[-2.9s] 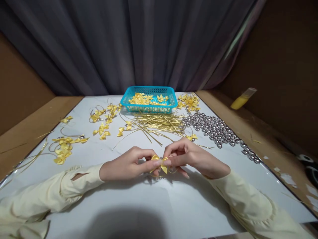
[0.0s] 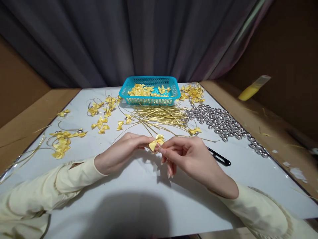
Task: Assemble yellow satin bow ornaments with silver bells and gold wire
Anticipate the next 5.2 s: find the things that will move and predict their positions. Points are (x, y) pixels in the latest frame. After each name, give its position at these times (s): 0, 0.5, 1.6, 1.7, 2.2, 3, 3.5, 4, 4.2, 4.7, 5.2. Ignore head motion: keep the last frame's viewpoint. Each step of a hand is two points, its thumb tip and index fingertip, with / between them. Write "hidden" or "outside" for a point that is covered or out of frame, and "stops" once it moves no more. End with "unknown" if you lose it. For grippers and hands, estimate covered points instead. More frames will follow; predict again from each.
left hand: (156, 140)/(162, 150) (156, 142)/(159, 153) (156, 138)/(157, 151) (156, 138)/(158, 150) (154, 138)/(156, 150) (154, 138)/(153, 151) (155, 145)/(159, 154) (157, 146)/(159, 154) (156, 146)/(160, 154) (155, 141)/(155, 153) (154, 142)/(155, 154)
right hand: (159, 150)/(160, 159) (161, 153)/(160, 161) (164, 151)/(160, 159) (163, 151)/(160, 159) (160, 149)/(157, 156) (172, 147)/(165, 136) (168, 150)/(161, 147) (168, 149)/(161, 148) (168, 149)/(160, 148) (166, 153)/(174, 151) (164, 153)/(175, 152)

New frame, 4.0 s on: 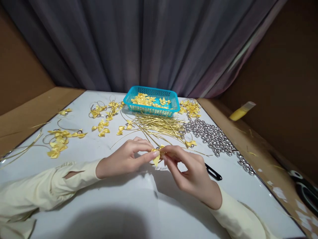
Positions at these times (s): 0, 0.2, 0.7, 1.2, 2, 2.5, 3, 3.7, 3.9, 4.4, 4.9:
yellow satin bow with silver bell and gold loop: (158, 155) (157, 155) (158, 150) (157, 151) (158, 150) (158, 151) (158, 152) (159, 150) stops
left hand: (157, 154)/(158, 162) (157, 154)/(159, 162) (156, 149)/(154, 161) (155, 150)/(154, 162) (154, 151)/(157, 160) (153, 152)/(156, 159) (152, 154)/(156, 160) (154, 151)/(157, 161) (154, 150)/(158, 161) (154, 148)/(156, 160) (155, 148)/(152, 163)
right hand: (168, 158)/(161, 157) (167, 158)/(160, 157) (165, 162)/(173, 160) (163, 162)/(174, 161) (160, 159)/(175, 165) (164, 162)/(175, 171) (163, 161)/(177, 169) (168, 163)/(177, 176) (167, 162)/(176, 174) (163, 159)/(174, 166) (164, 160)/(177, 166)

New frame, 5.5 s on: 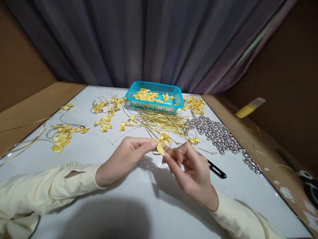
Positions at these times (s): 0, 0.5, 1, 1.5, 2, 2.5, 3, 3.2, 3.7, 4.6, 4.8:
yellow satin bow with silver bell and gold loop: (162, 143) (162, 144) (162, 145) (161, 144) (163, 144) (162, 144) (159, 139) (159, 141) (160, 143) (160, 156) (161, 158)
left hand: (159, 142)/(162, 156) (158, 143)/(164, 154) (159, 145)/(153, 162) (157, 145)/(159, 157) (157, 146)/(159, 162) (157, 146)/(157, 160) (156, 140)/(154, 150) (157, 142)/(155, 152) (158, 141)/(155, 154) (160, 157)/(152, 168) (160, 156)/(152, 167)
right hand: (168, 156)/(182, 167) (168, 158)/(182, 172) (168, 157)/(183, 174) (167, 156)/(182, 166) (167, 155)/(178, 162) (170, 156)/(179, 165) (169, 155)/(166, 155) (170, 159)/(159, 156) (169, 148)/(168, 151) (164, 147)/(164, 157) (168, 142)/(170, 153)

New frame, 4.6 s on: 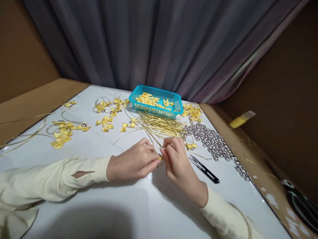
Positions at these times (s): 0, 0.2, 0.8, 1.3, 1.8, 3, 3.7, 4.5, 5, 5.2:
yellow satin bow with silver bell and gold loop: (160, 159) (161, 160) (161, 164) (162, 166) (163, 167) (162, 168) (163, 163) (166, 160) (164, 162) (164, 162)
left hand: (160, 160)/(151, 169) (161, 159)/(152, 169) (162, 158)/(156, 170) (163, 160)/(157, 172) (163, 164)/(160, 178) (162, 166)/(160, 174) (160, 170)/(156, 172) (163, 169)/(159, 157) (161, 163)/(160, 166) (160, 160)/(161, 165)
right hand: (165, 150)/(164, 160) (169, 146)/(171, 157) (161, 150)/(166, 163) (161, 150)/(166, 163) (170, 146)/(173, 158) (166, 171)/(179, 178) (167, 167)/(181, 178) (172, 164)/(178, 180) (167, 168)/(178, 182) (168, 168)/(178, 179)

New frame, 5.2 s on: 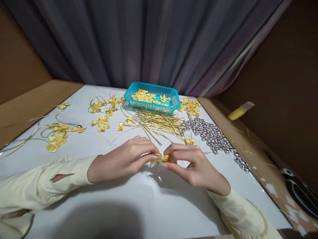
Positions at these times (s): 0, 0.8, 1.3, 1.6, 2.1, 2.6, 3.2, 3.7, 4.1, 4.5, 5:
yellow satin bow with silver bell and gold loop: (160, 159) (157, 161) (155, 162) (156, 162) (158, 162) (159, 160) (160, 159) (158, 166) (156, 157) stops
needle with thin thread: hidden (170, 161) (170, 159) hidden hidden hidden hidden hidden (172, 153) (171, 148) (176, 149)
left hand: (157, 156)/(158, 161) (155, 159)/(154, 165) (154, 159)/(153, 165) (155, 158)/(154, 163) (160, 158)/(158, 162) (162, 156)/(158, 172) (160, 161)/(160, 171) (159, 165)/(160, 174) (156, 154)/(155, 163) (157, 151)/(159, 161) (156, 151)/(161, 163)
right hand: (165, 164)/(175, 174) (186, 143)/(195, 157) (186, 142)/(195, 157) (162, 160)/(173, 171) (163, 164)/(176, 176) (162, 163)/(169, 162) (162, 163)/(161, 161) (161, 169)/(162, 159) (184, 139)/(181, 140) (195, 141)/(186, 139) (198, 137)/(189, 124)

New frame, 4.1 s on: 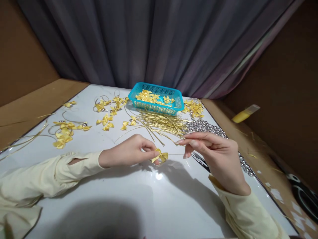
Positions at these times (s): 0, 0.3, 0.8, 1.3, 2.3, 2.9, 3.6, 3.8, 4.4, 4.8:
yellow satin bow with silver bell and gold loop: (160, 157) (160, 155) (162, 156) (164, 145) (163, 145) (163, 146) (160, 141) (160, 145) (160, 150) (161, 152)
left hand: (160, 154)/(159, 163) (161, 151)/(162, 161) (160, 151)/(164, 163) (162, 146)/(161, 160) (162, 146)/(158, 163) (160, 148)/(163, 157) (158, 145)/(158, 153) (158, 147)/(159, 155) (158, 152)/(157, 162) (158, 154)/(161, 160)
right hand: (189, 140)/(186, 141) (200, 142)/(191, 141) (203, 139)/(194, 125) (161, 154)/(159, 164) (161, 153)/(156, 160) (160, 154)/(152, 157) (165, 151)/(165, 153) (165, 152)/(165, 154) (167, 149)/(162, 150) (167, 147)/(165, 149)

